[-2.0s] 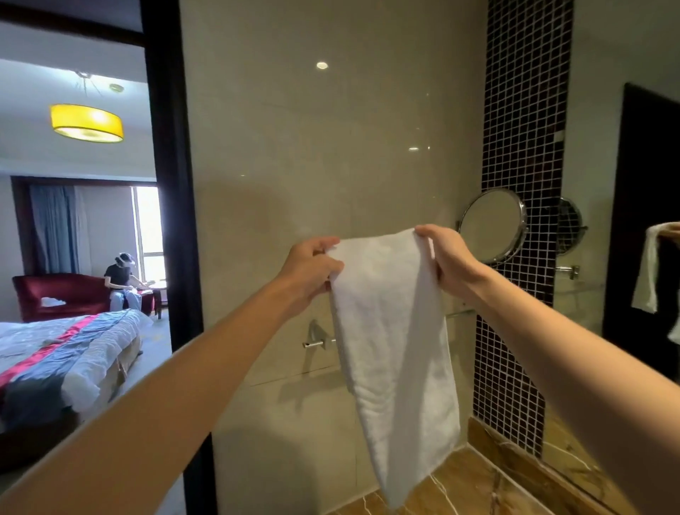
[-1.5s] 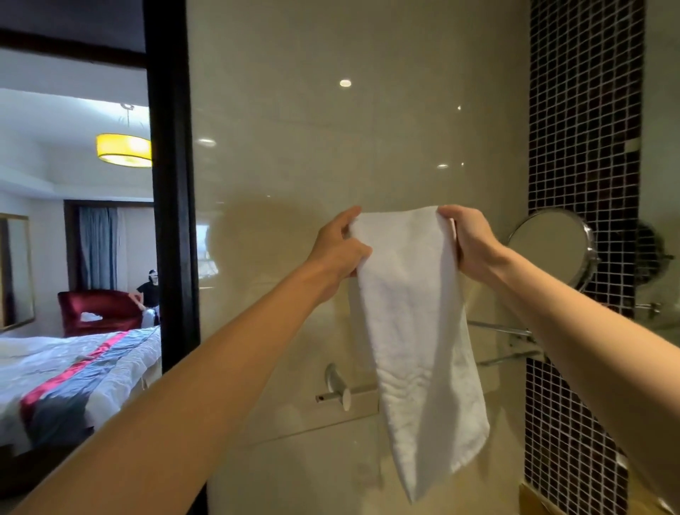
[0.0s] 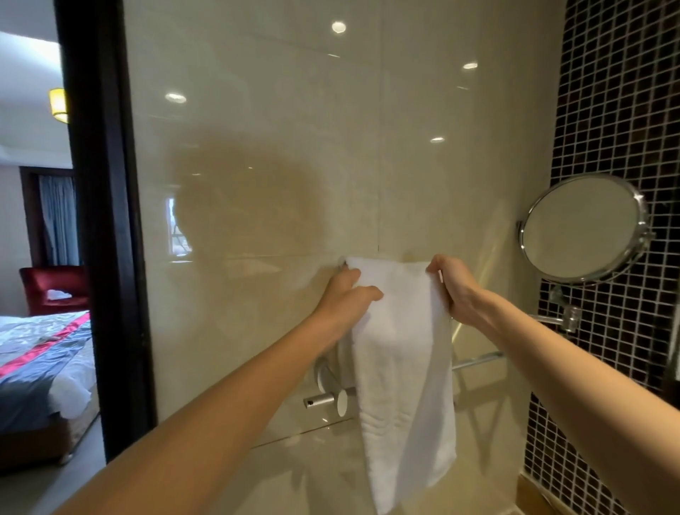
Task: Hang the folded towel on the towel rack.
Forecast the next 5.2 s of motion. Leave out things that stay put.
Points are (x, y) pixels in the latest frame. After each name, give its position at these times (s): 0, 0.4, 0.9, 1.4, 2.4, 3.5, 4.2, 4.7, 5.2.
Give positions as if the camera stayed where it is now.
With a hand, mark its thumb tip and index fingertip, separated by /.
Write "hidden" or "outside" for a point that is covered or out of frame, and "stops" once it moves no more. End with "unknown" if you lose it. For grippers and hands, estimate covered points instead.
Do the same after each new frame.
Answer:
white folded hand towel: (404, 377) (421, 450) (418, 456) (421, 476) (416, 481) (412, 475) (407, 461) (405, 462) (410, 465)
left hand: (379, 292)/(358, 273) (353, 365)/(341, 333) (367, 380)/(370, 352) (365, 383)/(366, 363) (382, 387)/(371, 393) (387, 492)/(392, 485) outside outside outside
right hand: (424, 272)/(418, 280) (418, 340)/(421, 344) (431, 360)/(439, 361) (429, 363)/(426, 366) (411, 368)/(410, 372) (398, 383)/(391, 373) (393, 375)/(386, 365) (395, 380)/(393, 370) (398, 377)/(395, 371)

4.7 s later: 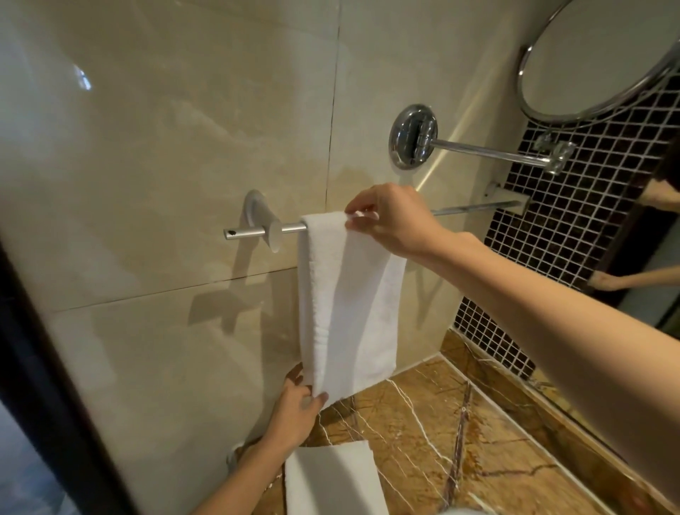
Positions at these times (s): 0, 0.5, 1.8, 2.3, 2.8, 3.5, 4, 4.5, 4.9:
left hand: (326, 396)/(323, 399) (326, 394)/(320, 410) (373, 407)/(357, 415) (389, 378)/(378, 376) (387, 384)/(392, 386) (375, 378)/(380, 378) (384, 381)/(377, 379) (383, 385)/(380, 387) (399, 389)/(397, 396)

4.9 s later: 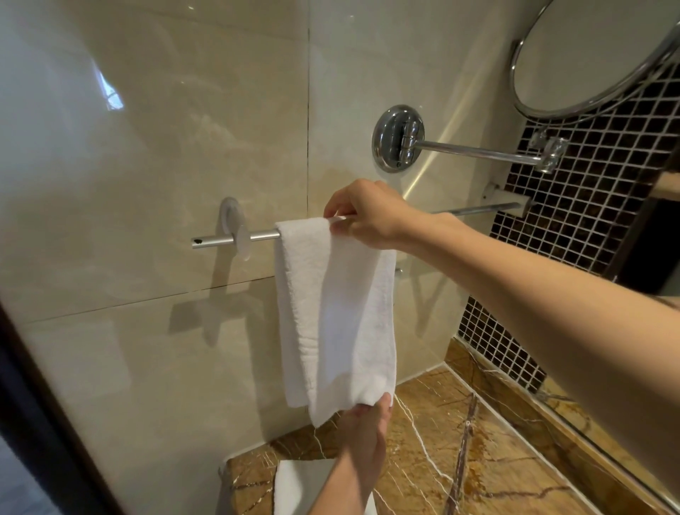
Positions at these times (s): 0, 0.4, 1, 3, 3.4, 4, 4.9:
left hand: (389, 402)/(386, 410) (376, 394)/(379, 400) (362, 389)/(371, 396) (384, 389)/(386, 394) (363, 382)/(373, 387) (381, 385)/(374, 389) (375, 384)/(378, 389)

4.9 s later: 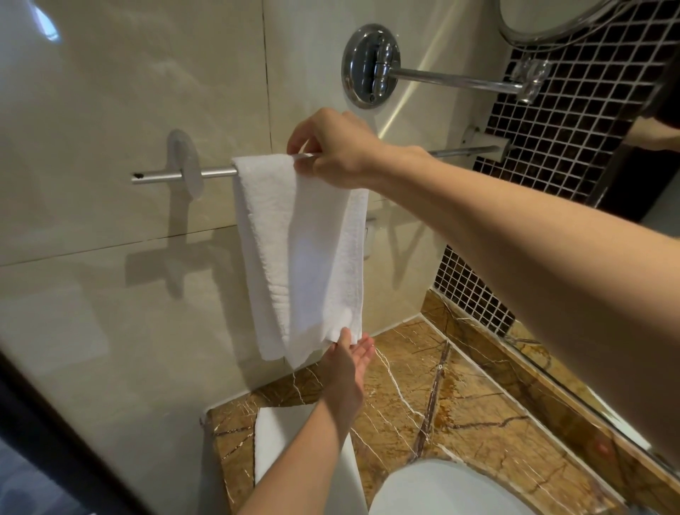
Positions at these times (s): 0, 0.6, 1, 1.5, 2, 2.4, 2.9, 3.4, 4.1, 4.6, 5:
white folded hand towel: (303, 257) (300, 257) (306, 261) (310, 268) (309, 263) (312, 264) (316, 268) (311, 267) (314, 264) (316, 265) (335, 261)
left hand: (349, 332)/(353, 338) (343, 337)/(346, 336) (288, 349)/(283, 346) (269, 357)/(273, 363) (270, 349)/(273, 356) (272, 351)/(278, 353) (287, 363)/(292, 370) (281, 361)/(282, 368) (295, 364)/(289, 378) (296, 367)/(287, 376) (312, 352)/(306, 357)
right hand: (294, 160)/(288, 154) (294, 158)/(287, 154) (295, 161)/(287, 153) (283, 164)/(280, 149) (280, 161)/(277, 161) (279, 162)/(275, 159) (280, 165)/(275, 162) (285, 173)/(275, 158) (285, 164)/(279, 165) (283, 162)/(277, 161) (317, 160)/(312, 158)

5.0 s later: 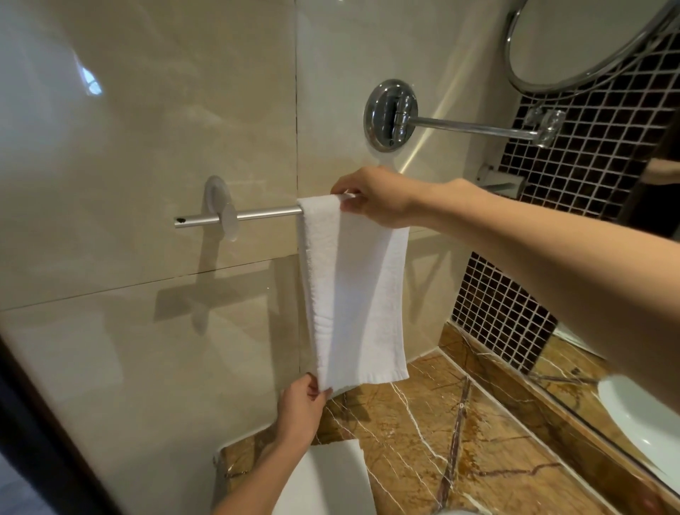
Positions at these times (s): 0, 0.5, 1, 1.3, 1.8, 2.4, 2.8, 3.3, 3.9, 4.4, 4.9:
white folded hand towel: (354, 294) (412, 281) (444, 270) (456, 265) (460, 261) (458, 264) (464, 273) stops
white folded hand towel: (327, 481) (327, 481) (327, 481) (327, 481) (327, 481) (327, 481) (327, 481) (327, 481) (327, 481) (327, 481) outside
left hand: (331, 389)/(325, 394) (386, 365)/(380, 370) (417, 346)/(412, 350) (431, 342)/(426, 344) (435, 338)/(428, 343) (430, 336)/(417, 327) (409, 329)/(394, 317) (332, 383)/(320, 357) outside/(308, 488) outside outside
right hand: (342, 201)/(336, 199) (419, 193)/(405, 187) (458, 190)/(445, 183) (471, 189)/(459, 188) (476, 187)/(463, 185) (477, 190)/(463, 180) (466, 212)/(450, 184) (411, 291)/(398, 263) outside/(357, 459) outside outside

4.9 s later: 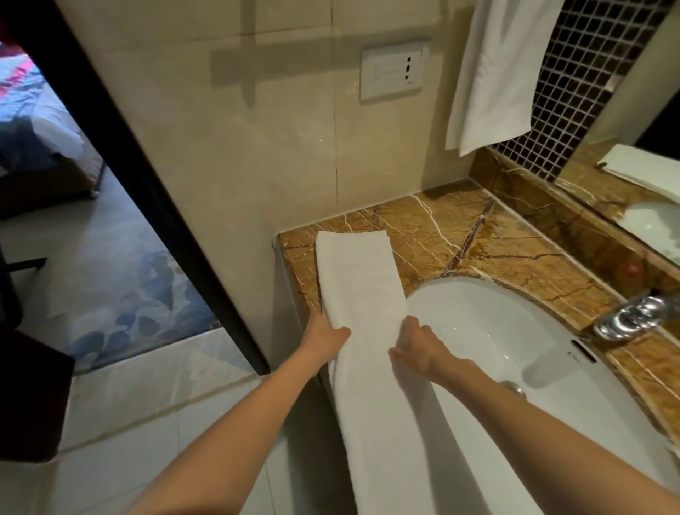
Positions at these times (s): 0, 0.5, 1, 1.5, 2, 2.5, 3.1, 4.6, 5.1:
white folded hand towel: (382, 382) (380, 364) (380, 286) (369, 192) (384, 146) (386, 44) (377, 21) (352, 157) (364, 151)
left hand: (346, 329)/(340, 321) (371, 306)/(377, 298) (355, 168)/(381, 169) outside outside unknown
right hand: (391, 347)/(405, 331) (404, 303)/(413, 311) (428, 184)/(398, 218) outside/(395, 22) outside outside outside outside outside

